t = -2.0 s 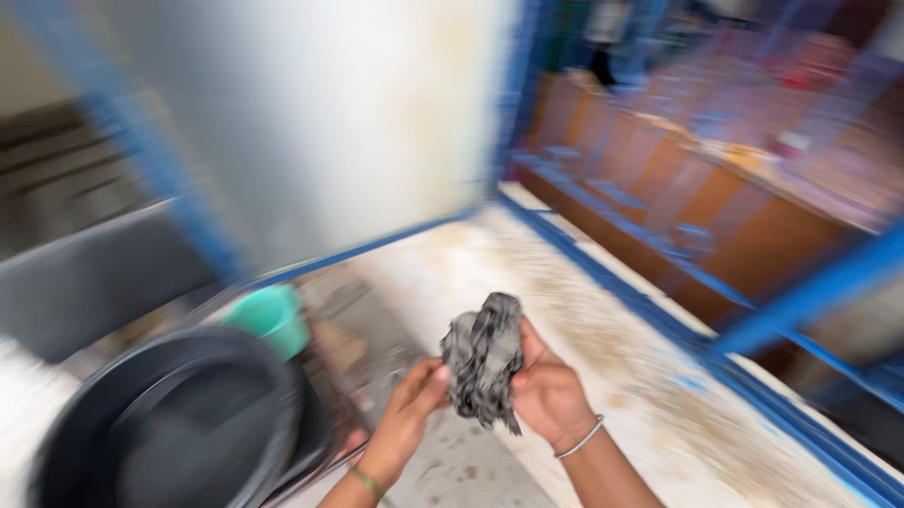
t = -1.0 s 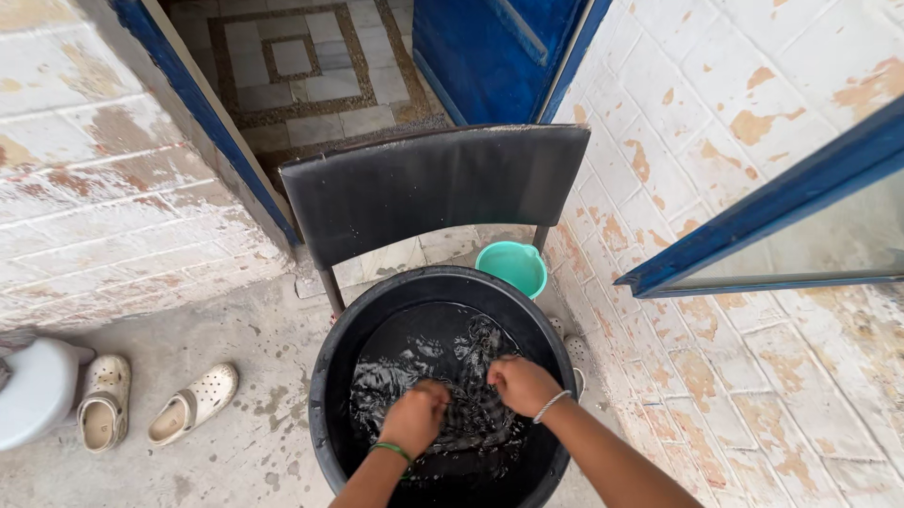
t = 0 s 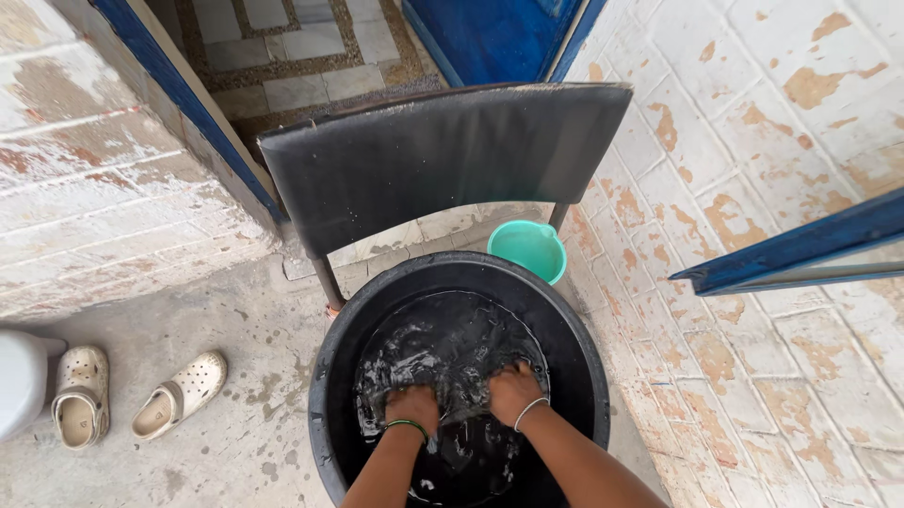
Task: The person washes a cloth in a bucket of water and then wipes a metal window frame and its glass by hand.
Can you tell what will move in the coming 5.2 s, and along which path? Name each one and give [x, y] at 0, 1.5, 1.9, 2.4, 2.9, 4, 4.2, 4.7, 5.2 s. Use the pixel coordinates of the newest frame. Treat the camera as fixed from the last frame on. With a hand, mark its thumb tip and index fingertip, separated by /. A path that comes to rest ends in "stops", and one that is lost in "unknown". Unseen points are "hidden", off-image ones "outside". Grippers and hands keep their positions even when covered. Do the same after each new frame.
grey and black checkered cloth: [462, 395] [475, 399] [477, 400] [455, 429] [478, 411] [476, 375] [455, 357] [457, 359] [465, 383]
left hand: [429, 411]/[424, 400] [423, 427]/[406, 426] [448, 482]/[443, 461] [400, 402]/[371, 420] [489, 356]/[462, 360] [466, 376]/[480, 342] [424, 363]/[435, 327] [488, 417]/[459, 338] [458, 406]/[471, 412]
right hand: [494, 396]/[492, 394] [530, 422]/[539, 396] [505, 474]/[491, 427] [526, 413]/[532, 416] [501, 425]/[504, 330] [460, 422]/[495, 337] [469, 381]/[488, 364] [475, 358]/[487, 310] [478, 394]/[459, 325]

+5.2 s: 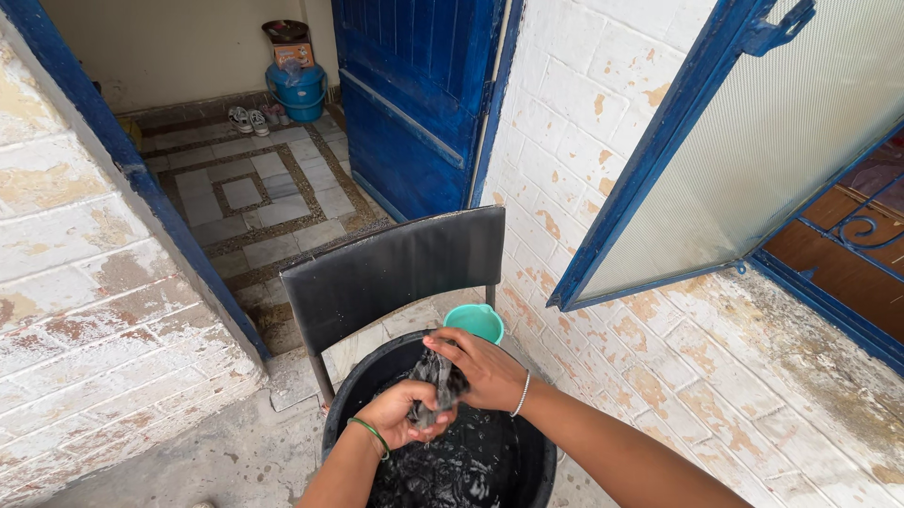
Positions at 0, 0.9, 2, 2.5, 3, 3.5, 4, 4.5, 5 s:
grey and black checkered cloth: [436, 384] [449, 384] [489, 386] [643, 422] [756, 410] [799, 423] [789, 401] [813, 394] [842, 412]
left hand: [436, 403]/[445, 407] [428, 380]/[429, 377] [474, 406]/[466, 378] [601, 387]/[601, 402] [748, 363]/[748, 389] [779, 360]/[753, 360] [803, 339]/[757, 337] [781, 354]/[801, 340] [748, 361]/[766, 349]
right hand: [448, 395]/[424, 338] [456, 403]/[474, 395] [499, 410]/[506, 377] [694, 470]/[689, 426] [766, 472]/[761, 454] [861, 447]/[858, 433] [876, 426]/[867, 419] [894, 412]/[869, 417] outside

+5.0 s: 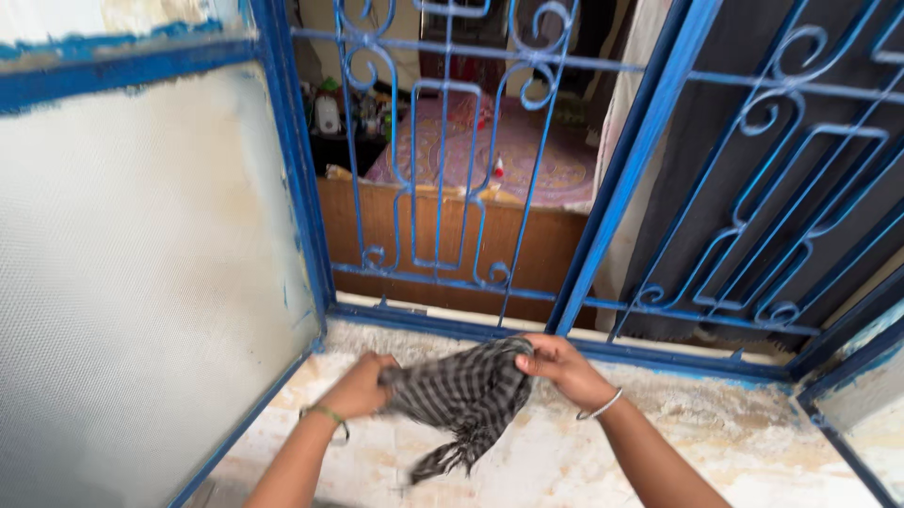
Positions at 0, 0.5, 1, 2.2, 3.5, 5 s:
grey and black checkered cloth: [462, 394] [560, 194] [591, 50] outside outside outside
left hand: [393, 392]/[402, 368] [445, 268]/[445, 234] [458, 146]/[463, 136] outside [378, 24]/[354, 6] [399, 106]/[386, 120]
right hand: [514, 365]/[503, 361] [571, 195]/[611, 158] outside outside outside outside

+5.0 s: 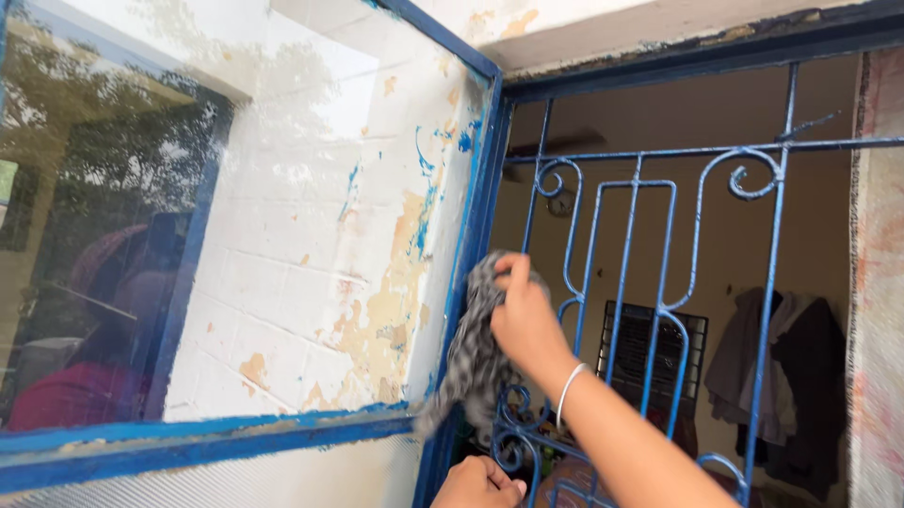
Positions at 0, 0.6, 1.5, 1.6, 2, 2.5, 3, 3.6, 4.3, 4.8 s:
grey and black checkered cloth: [477, 346] [517, 158] [470, 406] [464, 420] [481, 367] [524, 154] [522, 182] [518, 186] [513, 132] [520, 161]
left hand: [518, 488]/[502, 497] [475, 372]/[465, 366] [460, 390]/[450, 373] [458, 399]/[447, 382] [438, 373]/[429, 361] [455, 366]/[450, 351] [472, 388]/[465, 382] [473, 380]/[467, 376] [488, 215]/[483, 219] [522, 228]/[513, 231]
right hand: [510, 308]/[506, 267] [490, 156]/[499, 130] [443, 442]/[440, 427] [439, 470]/[436, 463] [487, 363]/[489, 334] [511, 149]/[516, 109] [517, 173]/[520, 151] [530, 158]/[521, 145] [534, 127]/[557, 111] [546, 159]/[548, 148]

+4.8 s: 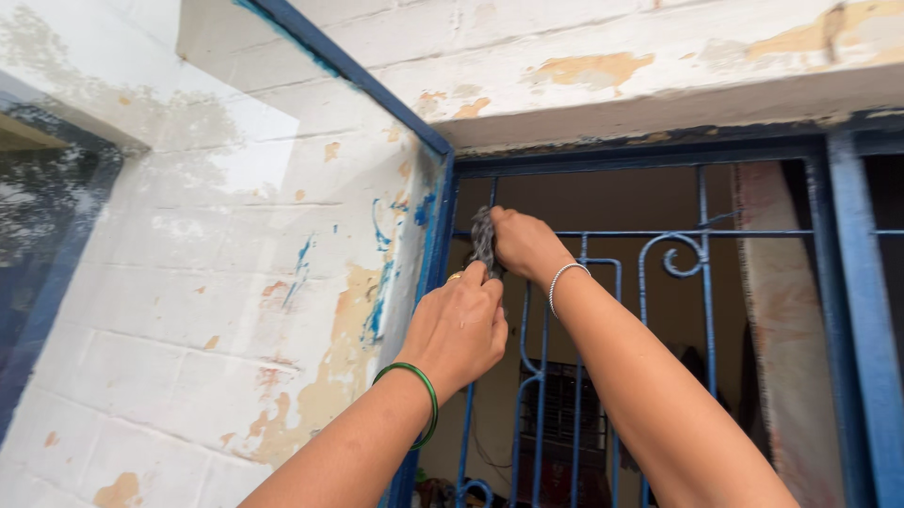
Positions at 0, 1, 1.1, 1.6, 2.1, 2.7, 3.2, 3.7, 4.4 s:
grey and black checkered cloth: [483, 240] [621, 288] [571, 281] [507, 272] [627, 293] [799, 299] [731, 297] [714, 283] [706, 305]
left hand: [496, 310]/[487, 313] [507, 342]/[495, 348] [505, 347]/[494, 351] [509, 361]/[498, 363] [586, 345]/[580, 333] [710, 247]/[720, 228] [706, 214]/[715, 210] [637, 238]/[626, 237] [615, 260]/[625, 240]
right hand: [502, 235]/[502, 225] [613, 233]/[609, 224] [576, 237]/[571, 226] [535, 244]/[518, 224] [665, 274]/[625, 250] [839, 255]/[800, 221] [742, 236]/[750, 233] [734, 244]/[723, 226] [724, 269]/[719, 237]

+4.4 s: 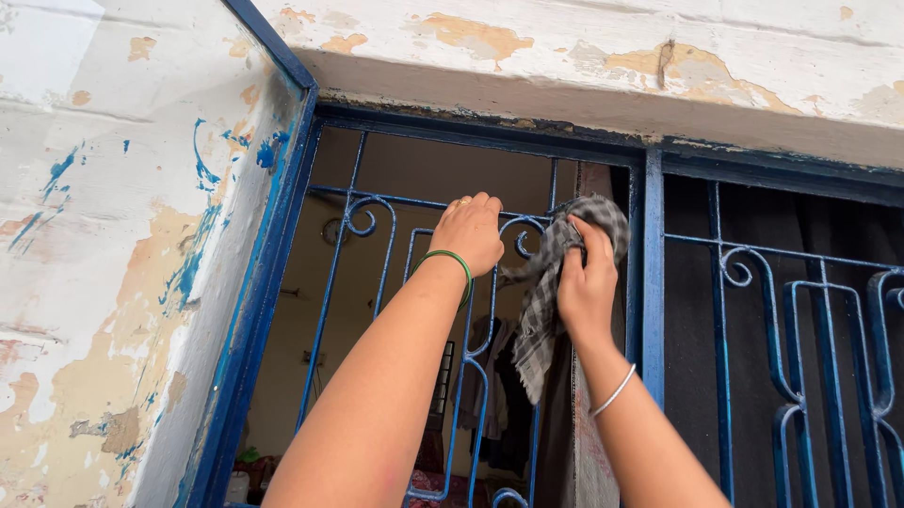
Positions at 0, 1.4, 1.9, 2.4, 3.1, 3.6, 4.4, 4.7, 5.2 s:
grey and black checkered cloth: [558, 282] [541, 297] [566, 320] [559, 436] [529, 282] [500, 449] [516, 316] [522, 409] [519, 495]
left hand: [484, 236]/[493, 218] [486, 238]/[500, 208] [485, 237]/[497, 208] [481, 241]/[493, 221] [485, 246]/[495, 218] [481, 242]/[491, 220] [485, 249]/[497, 219] [483, 248]/[496, 208] [477, 406]/[457, 370]
right hand: [576, 250]/[574, 221] [564, 250]/[556, 241] [594, 297]/[603, 286] [580, 379]/[574, 358] [557, 232]/[541, 227] [525, 415]/[527, 388] [544, 278]/[550, 248] [535, 372]/[549, 341] [541, 483]/[543, 440]

